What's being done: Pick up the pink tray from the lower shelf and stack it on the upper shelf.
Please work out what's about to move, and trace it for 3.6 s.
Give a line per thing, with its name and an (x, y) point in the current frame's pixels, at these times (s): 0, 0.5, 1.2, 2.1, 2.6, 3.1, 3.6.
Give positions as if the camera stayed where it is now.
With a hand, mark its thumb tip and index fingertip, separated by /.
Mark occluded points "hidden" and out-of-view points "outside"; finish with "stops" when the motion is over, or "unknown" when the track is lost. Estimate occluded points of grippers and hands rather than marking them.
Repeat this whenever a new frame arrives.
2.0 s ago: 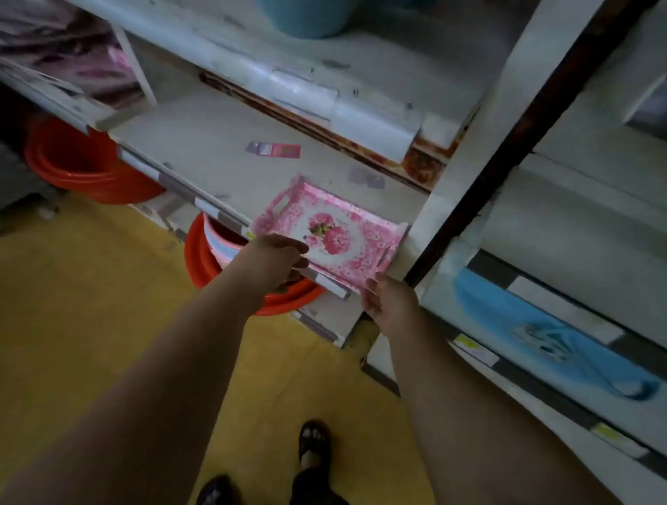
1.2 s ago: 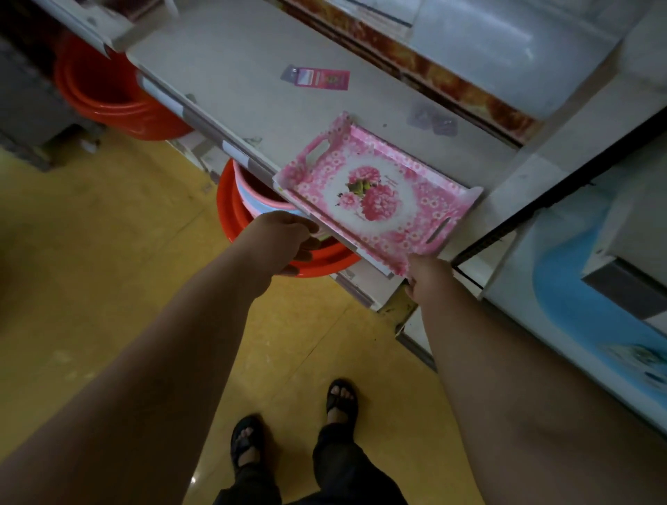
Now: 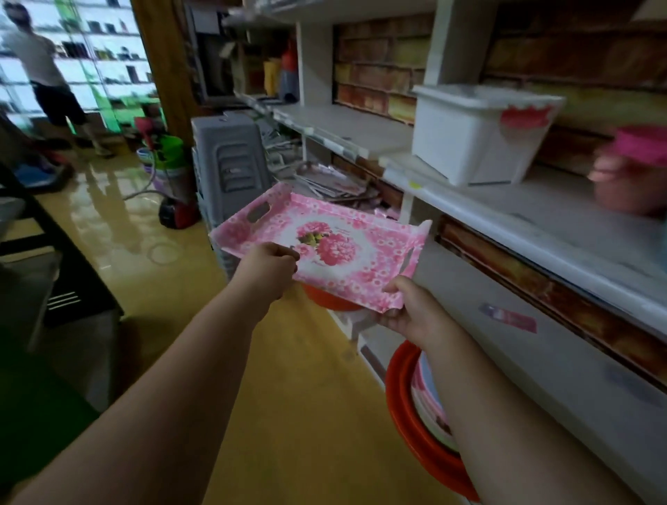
pink floral tray: (325, 246) (300, 157) (285, 101) (322, 101) (332, 102) (333, 99) (348, 102)
left hand: (283, 265)/(303, 259) (289, 196)/(300, 196) (282, 137)/(284, 141) (314, 122)/(316, 129) (340, 127)/(339, 132) (351, 128)/(348, 132) (359, 131)/(367, 135)
right hand: (382, 293)/(377, 289) (328, 196)/(325, 195) (284, 135)/(274, 139) (344, 132)/(340, 132) (363, 129)/(360, 132) (364, 132)/(351, 132) (375, 132)/(363, 130)

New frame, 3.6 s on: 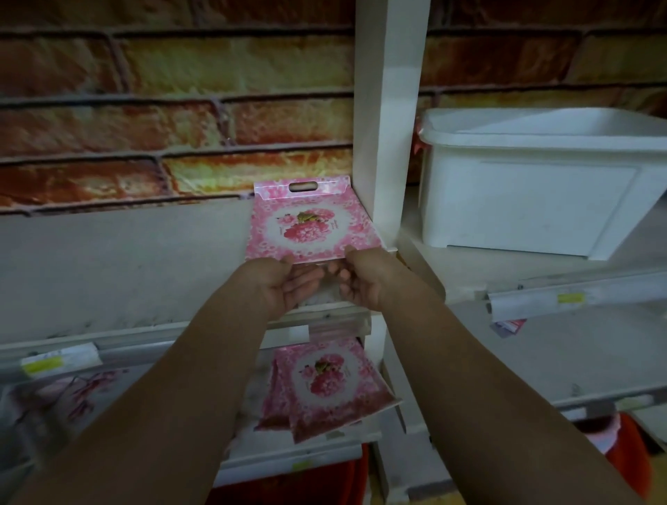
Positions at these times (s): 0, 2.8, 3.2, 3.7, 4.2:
pink floral tray: (306, 226) (294, 244) stops
pink floral tray: (329, 379) (308, 397) (187, 428) (33, 414) (99, 273)
left hand: (290, 266)/(302, 260) (269, 487)/(262, 443) outside outside outside
right hand: (348, 249)/(332, 261) (367, 416)/(339, 442) (349, 426)/(332, 464) (268, 431)/(256, 467) (293, 337)/(250, 343)

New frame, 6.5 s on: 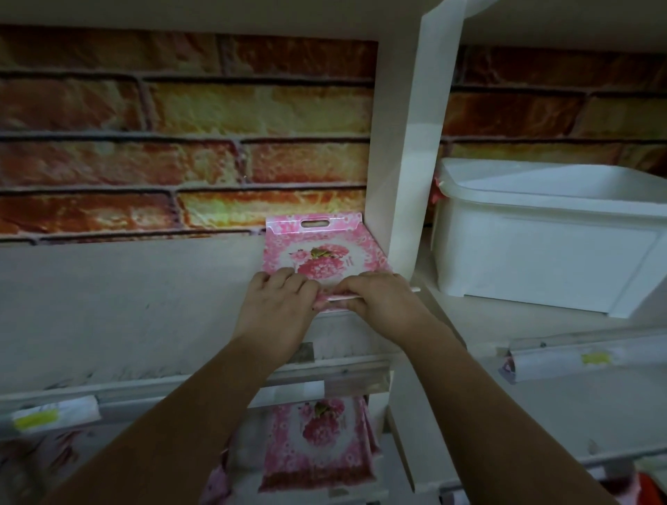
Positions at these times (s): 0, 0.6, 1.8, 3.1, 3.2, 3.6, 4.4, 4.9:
pink floral tray: (321, 429) (321, 429) (321, 429) (322, 441) (323, 444) (326, 481) outside outside
left hand: (319, 300)/(308, 293) (317, 308)/(302, 300) outside/(234, 486) outside/(256, 501) outside/(254, 503) outside outside outside
right hand: (338, 298)/(331, 287) (338, 312)/(316, 295) (284, 489)/(264, 485) (320, 497)/(315, 497) (325, 498)/(317, 500) outside outside outside

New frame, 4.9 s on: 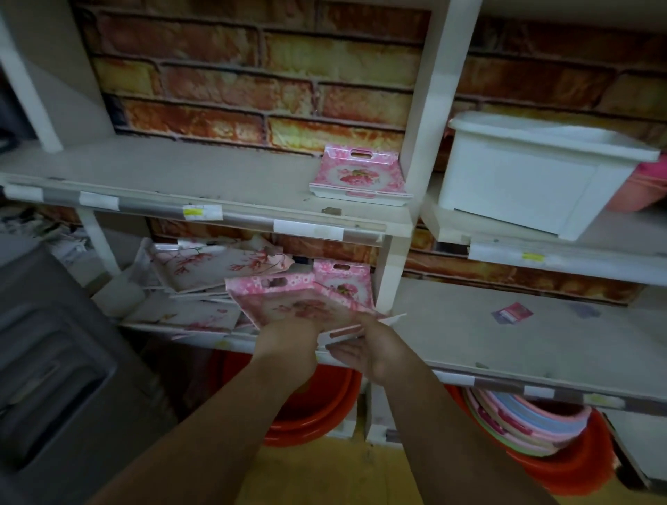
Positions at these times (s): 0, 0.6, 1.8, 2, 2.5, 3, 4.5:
pink floral tray: (305, 309) (209, 310) (340, 178) (346, 177) (360, 176) (368, 177) (368, 177)
left hand: (306, 342)/(313, 332) (284, 368)/(276, 319) (279, 201)/(300, 183) (291, 198)/(310, 180) (321, 196)/(331, 156) (335, 209)/(343, 170) (292, 305)/(298, 292)
right hand: (344, 313)/(335, 331) (280, 299)/(273, 305) (334, 178)/(328, 192) (345, 171)/(329, 198) (364, 161)/(339, 188) (373, 179)/(348, 190) (317, 290)/(310, 299)

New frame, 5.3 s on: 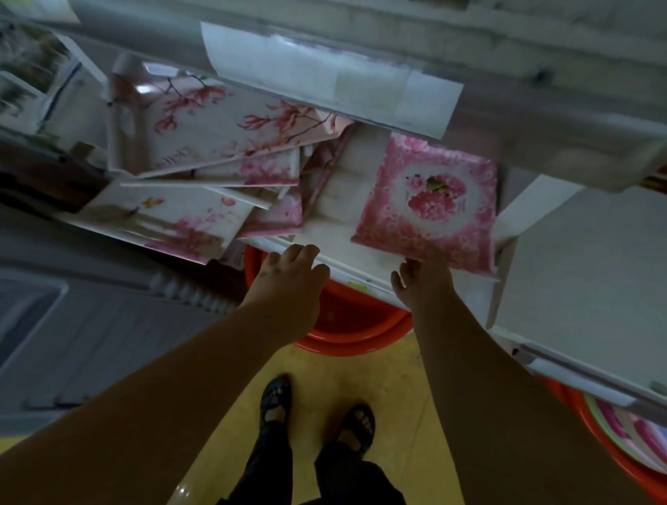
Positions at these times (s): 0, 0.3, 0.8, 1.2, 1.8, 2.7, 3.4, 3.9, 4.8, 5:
pink floral tray: (432, 198) (424, 217) (311, 325) (85, 352) outside outside outside outside stops
left hand: (313, 289)/(323, 267) (329, 274)/(351, 236) (204, 417)/(239, 348) outside unknown
right hand: (419, 247)/(409, 254) (415, 250)/(404, 255) (302, 381)/(284, 390) outside unknown

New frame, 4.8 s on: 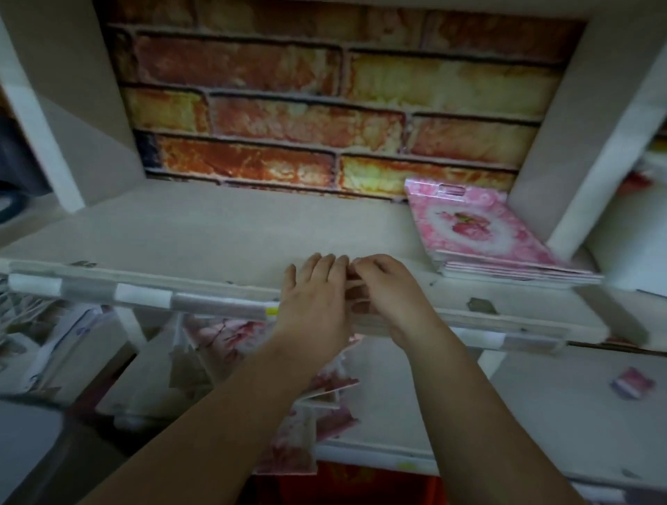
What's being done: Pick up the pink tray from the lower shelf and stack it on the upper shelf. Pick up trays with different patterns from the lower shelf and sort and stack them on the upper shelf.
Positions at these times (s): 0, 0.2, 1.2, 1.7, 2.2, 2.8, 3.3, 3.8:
white tray with blossom branches: (238, 349) (238, 349) (238, 349) (238, 349) (238, 349) (268, 350) (263, 341) (194, 375)
left hand: (348, 304)/(344, 251) (407, 285)/(411, 231) (398, 287)/(376, 244) (266, 355)/(254, 316) (232, 385)/(222, 366) (186, 385)/(176, 367) (179, 371)/(170, 339) (178, 404)/(192, 398)
right hand: (354, 259)/(344, 269) (417, 249)/(409, 239) (385, 262)/(363, 262) (235, 332)/(228, 336) (247, 374)/(237, 380) (195, 383)/(208, 358) (200, 365)/(200, 352) (204, 342)/(206, 332)

